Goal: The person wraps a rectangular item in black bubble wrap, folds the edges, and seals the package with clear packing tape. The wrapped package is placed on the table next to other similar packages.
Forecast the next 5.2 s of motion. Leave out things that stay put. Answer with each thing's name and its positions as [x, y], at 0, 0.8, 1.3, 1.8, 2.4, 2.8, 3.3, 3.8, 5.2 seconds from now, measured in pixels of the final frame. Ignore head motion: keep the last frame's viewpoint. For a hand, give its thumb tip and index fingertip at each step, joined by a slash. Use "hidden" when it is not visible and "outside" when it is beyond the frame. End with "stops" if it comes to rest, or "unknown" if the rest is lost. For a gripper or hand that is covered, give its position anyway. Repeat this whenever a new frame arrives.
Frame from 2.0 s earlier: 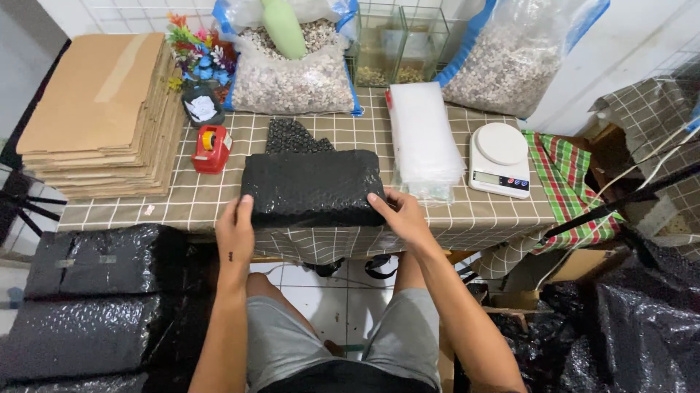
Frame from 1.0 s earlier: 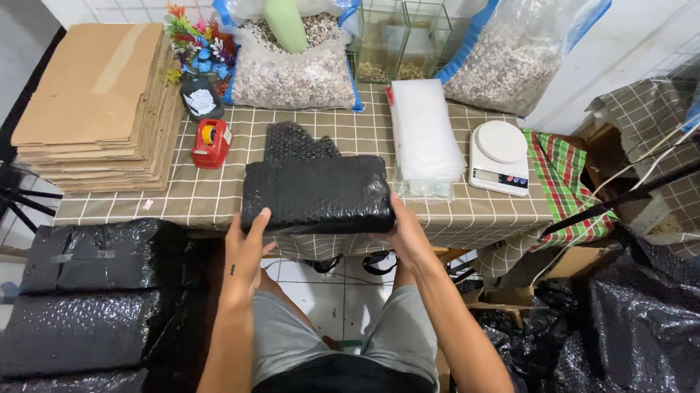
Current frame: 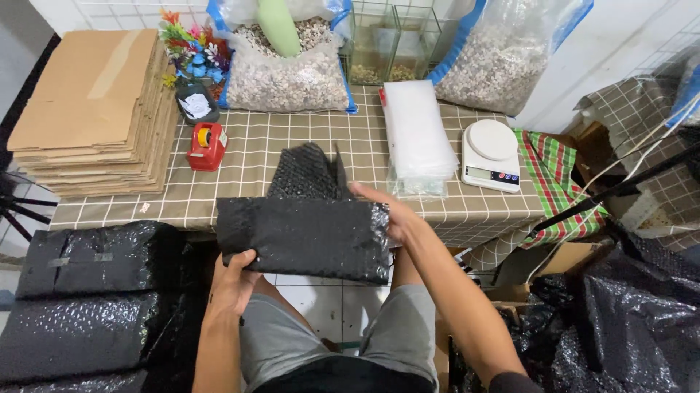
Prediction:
black bubble-wrapped package: [304, 237] [289, 187] [277, 171] [285, 165] [289, 173] [295, 176] [303, 170] [313, 163] [318, 171]
left hand: [255, 248]/[248, 236] [248, 190]/[239, 192] [230, 182]/[236, 185] [243, 170]/[241, 176] [245, 173]/[236, 181] [236, 167]/[239, 182] [252, 173]/[254, 180] [263, 176]/[261, 183] [264, 146]/[261, 150]
right hand: [351, 180]/[347, 191] [349, 161]/[351, 162] [361, 153]/[356, 145] [358, 184]/[352, 168] [362, 187]/[361, 190] [359, 180]/[351, 177] [363, 176]/[365, 178] [383, 137]/[381, 153] [366, 138]/[369, 143]

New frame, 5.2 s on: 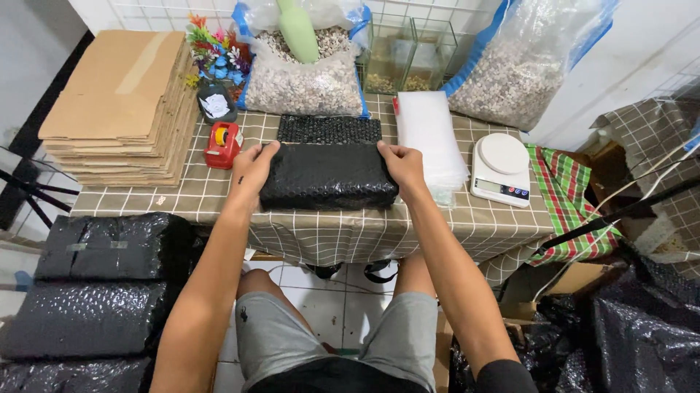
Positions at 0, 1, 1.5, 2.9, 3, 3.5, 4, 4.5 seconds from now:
left hand: [277, 148]/[274, 151] [288, 141]/[275, 120] [281, 192]/[274, 186] [277, 199]/[277, 202] [279, 204]/[276, 205] [277, 204]/[276, 205] [302, 168]/[294, 146] [338, 178]/[319, 146]
right hand: [377, 146]/[379, 150] [335, 161]/[342, 138] [390, 189]/[399, 186] [374, 206]/[379, 197] [375, 207]/[380, 195] [380, 208]/[383, 194] [375, 162]/[386, 136] [356, 156]/[352, 139]

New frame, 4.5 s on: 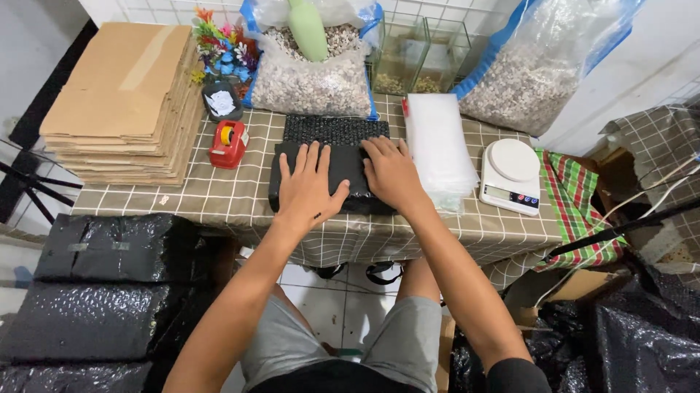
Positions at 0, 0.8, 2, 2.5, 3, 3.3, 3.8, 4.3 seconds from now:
left hand: [347, 183]/[327, 149] [340, 129]/[343, 121] [368, 129]/[363, 126] [376, 127]/[369, 120] [338, 135]/[336, 132] [332, 121]/[334, 118] [334, 130]/[338, 123] [315, 128]/[314, 119]
right hand: [365, 160]/[361, 143] [324, 190]/[339, 152] [322, 188]/[337, 148] [323, 188]/[339, 149] [327, 183]/[344, 148] [341, 174]/[346, 152] [345, 177]/[352, 152] [347, 177]/[351, 154]

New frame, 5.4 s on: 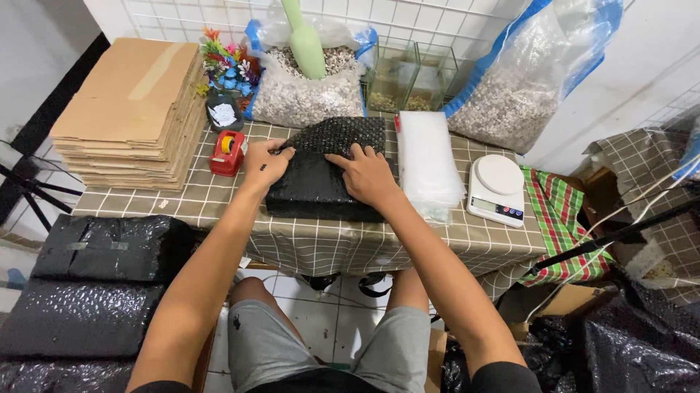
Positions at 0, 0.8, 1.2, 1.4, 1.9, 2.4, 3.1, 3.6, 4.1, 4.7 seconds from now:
left hand: [290, 148]/[288, 146] [295, 151]/[270, 143] [294, 146]/[278, 137] [284, 142]/[281, 135] [280, 141]/[288, 136] [285, 154]/[292, 150] [350, 194]/[350, 176] [356, 192]/[358, 164] [371, 188]/[366, 163] [380, 186]/[383, 162]
right hand: [346, 172]/[331, 158] [346, 170]/[329, 154] [346, 171]/[329, 155] [347, 173]/[328, 157] [347, 173]/[329, 157] [349, 168]/[353, 116] [350, 171]/[357, 165] [358, 147]/[359, 140] [357, 143]/[355, 132] [358, 143]/[354, 131]

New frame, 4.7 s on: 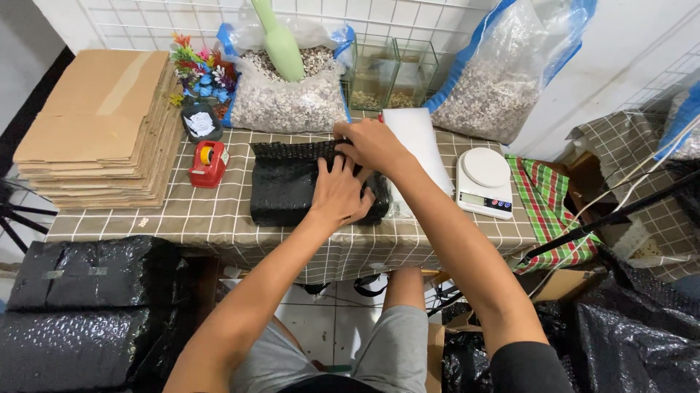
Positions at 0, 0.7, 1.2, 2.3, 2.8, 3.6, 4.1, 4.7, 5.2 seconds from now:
left hand: [366, 189]/[367, 164] [355, 204]/[350, 183] [331, 209]/[306, 169] [327, 201]/[310, 175] [290, 177]/[298, 178] [292, 187]/[297, 178] [313, 190]/[302, 173] [299, 190]/[297, 186] [293, 192]/[292, 194]
right hand: [341, 147]/[335, 135] [340, 164]/[340, 156] [335, 169]/[339, 166] [332, 177]/[336, 181] [331, 184]/[336, 189] [360, 202]/[354, 190] [362, 200]/[362, 189] [369, 196]/[369, 192] [332, 187]/[334, 169]

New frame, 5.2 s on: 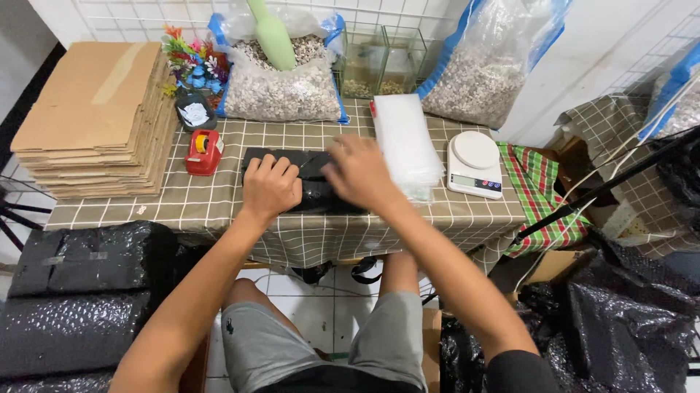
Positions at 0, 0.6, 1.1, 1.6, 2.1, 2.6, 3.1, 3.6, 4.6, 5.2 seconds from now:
black bubble-wrapped package: [310, 181] [310, 171] [311, 175] [309, 177] [312, 173] [314, 172] [316, 169] [317, 169] [314, 164] [314, 161]
left hand: [289, 176]/[289, 178] [298, 179]/[291, 163] [287, 172]/[290, 171] [327, 205]/[323, 176] [350, 197]/[325, 162] [355, 197]/[326, 150] [349, 198]/[329, 144] [347, 194]/[329, 143] [316, 166]/[307, 145] [294, 158]/[294, 140]
right hand: [327, 169]/[328, 152] [315, 191]/[315, 157] [321, 180]/[316, 166] [321, 168]/[312, 145] [315, 130]/[318, 121] [320, 128]/[315, 124] [320, 123]/[315, 118] [321, 123]/[316, 118] [321, 129]/[318, 125] [321, 135]/[320, 132]

